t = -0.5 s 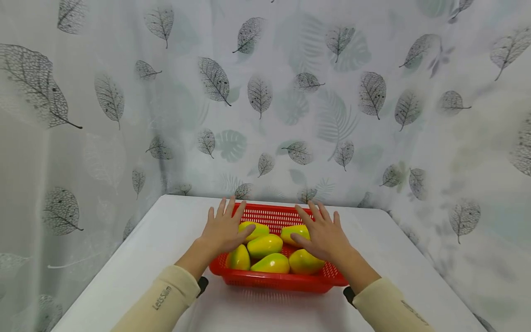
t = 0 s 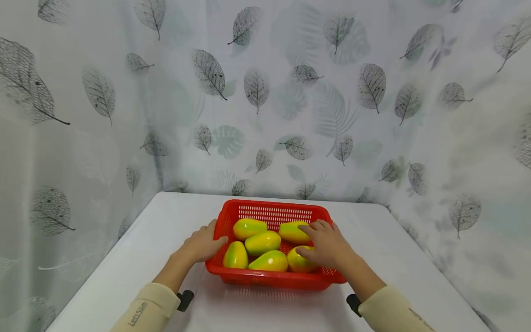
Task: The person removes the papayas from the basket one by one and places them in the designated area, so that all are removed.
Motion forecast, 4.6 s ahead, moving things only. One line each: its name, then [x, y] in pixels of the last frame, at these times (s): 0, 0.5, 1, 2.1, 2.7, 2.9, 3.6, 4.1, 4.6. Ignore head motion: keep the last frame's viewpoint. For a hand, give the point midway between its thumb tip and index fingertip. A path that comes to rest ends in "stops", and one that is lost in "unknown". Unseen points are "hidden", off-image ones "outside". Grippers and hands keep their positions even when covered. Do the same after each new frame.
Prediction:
yellow-green papaya: [302, 259] [301, 255] [300, 255] [333, 210] [348, 232] [347, 238] [342, 239] stops
right hand: [300, 240] [297, 256] [297, 256] [337, 204] [354, 225] [352, 231] [344, 215] [319, 215] [326, 218]

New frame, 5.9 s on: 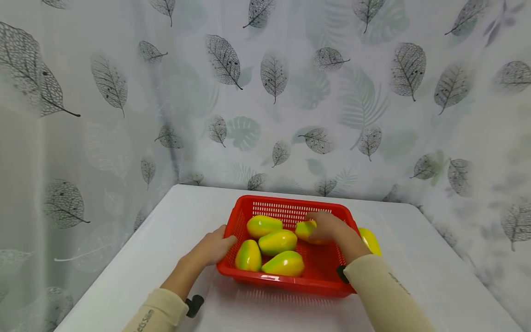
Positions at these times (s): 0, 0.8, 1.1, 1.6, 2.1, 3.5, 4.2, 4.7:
yellow-green papaya: [312, 231] [325, 218] [342, 213] [365, 212] [390, 219] [391, 251] [391, 253] [386, 252]
right hand: [307, 229] [324, 216] [341, 209] [367, 207] [393, 214] [394, 246] [394, 248] [391, 234]

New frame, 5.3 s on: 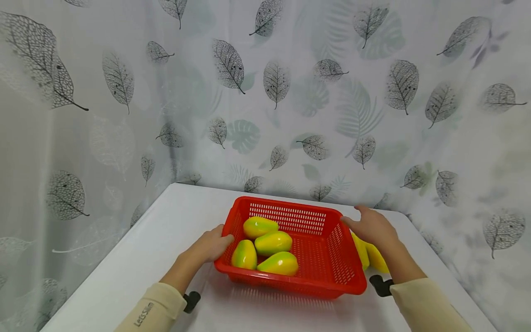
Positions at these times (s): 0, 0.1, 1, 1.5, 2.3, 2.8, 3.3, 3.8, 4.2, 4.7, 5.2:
yellow-green papaya: [273, 243] [273, 243] [273, 243] [273, 243] [273, 243] [274, 241] [272, 242] [273, 241] [273, 241] [283, 231] [295, 225]
right hand: [353, 217] [350, 216] [306, 220] [292, 230] [281, 244] [279, 241] [275, 241] [272, 240] [274, 242] [284, 230] [297, 224]

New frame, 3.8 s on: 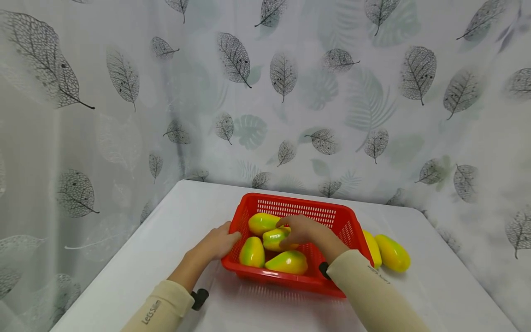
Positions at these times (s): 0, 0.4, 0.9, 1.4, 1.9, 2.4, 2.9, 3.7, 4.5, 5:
yellow-green papaya: [281, 239] [281, 239] [291, 229] [303, 223] [315, 217] [331, 217] [353, 215] [376, 215] [402, 220] [414, 229]
right hand: [280, 238] [282, 240] [292, 228] [305, 222] [316, 216] [333, 218] [354, 214] [381, 214] [407, 218] [421, 228]

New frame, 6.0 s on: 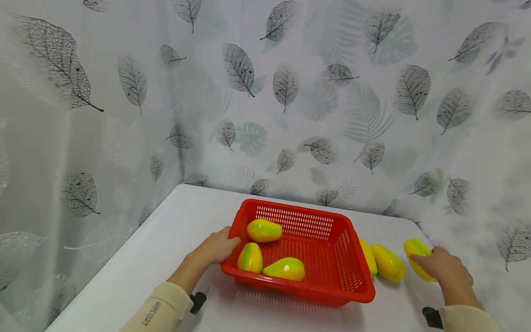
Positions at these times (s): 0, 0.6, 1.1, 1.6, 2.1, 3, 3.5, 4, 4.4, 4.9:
yellow-green papaya: [421, 260] [421, 268] [420, 271] [417, 269] [421, 272] stops
right hand: [427, 257] [428, 266] [427, 270] [424, 265] [410, 244] [354, 221] [324, 224] [307, 229] [295, 239] [288, 251]

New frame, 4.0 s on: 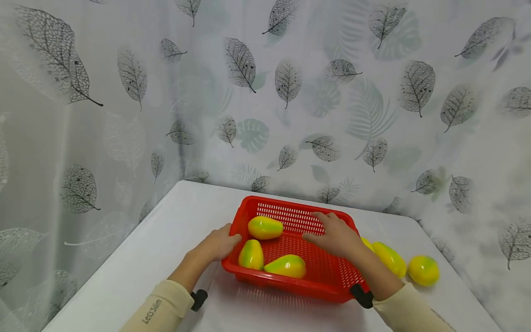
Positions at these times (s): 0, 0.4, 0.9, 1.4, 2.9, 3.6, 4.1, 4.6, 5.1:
yellow-green papaya: [286, 267] [286, 267] [286, 267] [286, 267] [289, 270] [294, 257] [313, 247] [337, 242] [359, 248]
right hand: [309, 227] [297, 237] [289, 249] [282, 259] [289, 271] [295, 256] [314, 246] [339, 242] [362, 247]

